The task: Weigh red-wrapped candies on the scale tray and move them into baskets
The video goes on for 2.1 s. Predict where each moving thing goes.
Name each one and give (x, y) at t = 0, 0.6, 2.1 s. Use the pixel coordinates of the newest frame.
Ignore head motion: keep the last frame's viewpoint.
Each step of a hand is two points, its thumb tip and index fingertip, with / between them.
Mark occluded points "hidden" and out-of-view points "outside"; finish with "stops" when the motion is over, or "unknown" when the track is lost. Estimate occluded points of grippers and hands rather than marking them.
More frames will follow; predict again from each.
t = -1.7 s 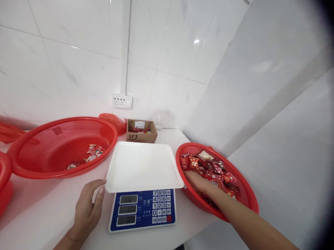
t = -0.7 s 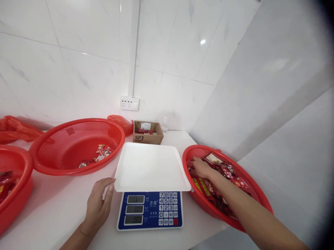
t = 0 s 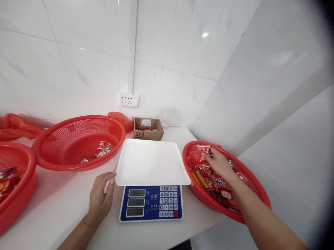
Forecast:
bright red cracker packet: hidden (164, 174) (155, 181)
crimson packet with white logo: (205, 149) (180, 166) hidden
left hand: (113, 180)/(116, 175) (147, 178)/(154, 172) (156, 190)/(159, 163)
right hand: (202, 152)/(204, 155) (174, 170)/(174, 162) unknown

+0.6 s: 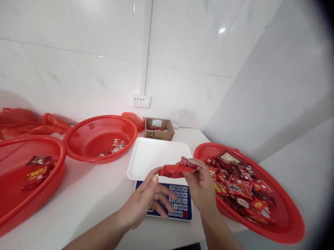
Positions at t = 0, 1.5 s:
bright red cracker packet: (174, 171) (165, 176)
left hand: (157, 173)/(164, 169) (166, 184)/(169, 160)

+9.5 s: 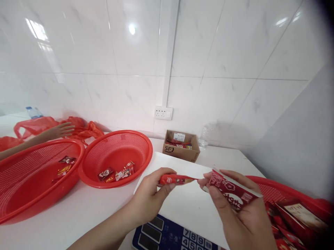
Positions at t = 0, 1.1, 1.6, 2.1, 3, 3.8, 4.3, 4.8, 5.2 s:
bright red cracker packet: (176, 180) (161, 174) hidden hidden (171, 181) (175, 182) (170, 188) (167, 192) (169, 190)
crimson packet with white logo: (231, 190) (180, 186) (180, 186) (180, 186) (202, 176) (179, 209) (175, 224) (174, 223) (178, 217)
left hand: (175, 182)/(179, 176) (179, 189)/(191, 192) (172, 180)/(178, 182) (181, 194)/(180, 183) (167, 188)/(173, 181) (169, 191)/(177, 183) (176, 194)/(175, 190) (175, 194)/(172, 193) (180, 203)/(184, 204)
right hand: (209, 184)/(216, 172) (188, 193)/(182, 180) (190, 191)/(185, 195) (182, 191)/(180, 188) (201, 179)/(203, 176) (181, 213)/(174, 203) (180, 232)/(172, 219) (177, 231)/(172, 219) (181, 222)/(176, 211)

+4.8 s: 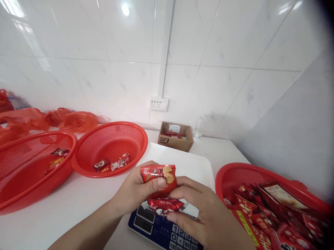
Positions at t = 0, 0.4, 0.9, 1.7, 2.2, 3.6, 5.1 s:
bright red cracker packet: (159, 178) (161, 177) (166, 173) (158, 170) (161, 162) stops
crimson packet with white logo: (165, 206) (169, 200) (176, 187) (181, 177) (183, 169) stops
left hand: (167, 180)/(165, 180) (171, 188)/(175, 189) (164, 194)/(167, 180) (152, 175)/(163, 171) (151, 171)/(156, 160) (127, 169)/(132, 166) (127, 170)/(131, 167)
right hand: (168, 212)/(164, 203) (172, 205)/(167, 195) (179, 191)/(176, 181) (178, 195)/(173, 183) (201, 205)/(194, 186) (239, 199)/(241, 194) (191, 180)/(184, 168)

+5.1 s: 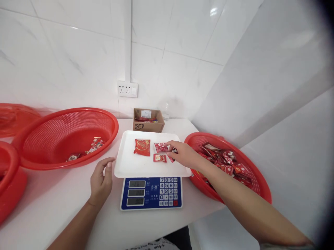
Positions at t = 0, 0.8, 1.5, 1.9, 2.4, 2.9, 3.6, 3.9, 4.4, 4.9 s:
black candy packet with red ends: (172, 153) (140, 162) stops
dark red snack packet: hidden hidden hidden hidden hidden (199, 143) (155, 163) (154, 165) stops
right hand: (169, 153)/(162, 146) (191, 162)/(189, 159) (190, 155)/(190, 152) (192, 153)/(192, 150) (192, 154)/(192, 151) (193, 143)/(191, 142) (164, 152)/(159, 143) (158, 162)/(154, 154) (165, 162)/(158, 156) (165, 162)/(159, 154)

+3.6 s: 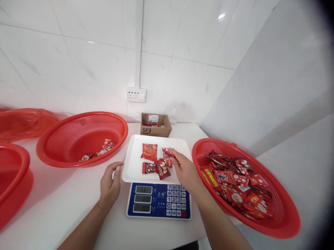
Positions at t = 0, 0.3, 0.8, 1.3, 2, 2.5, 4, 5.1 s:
small red and cream candy: (169, 163) (169, 163) (169, 163) (169, 165) hidden hidden (173, 172) (173, 172)
right hand: (172, 158)/(167, 148) (166, 168)/(162, 159) (172, 168)/(165, 161) (173, 168)/(167, 159) (170, 165)/(163, 159) (164, 160)/(163, 153) (198, 171)/(195, 171) unknown

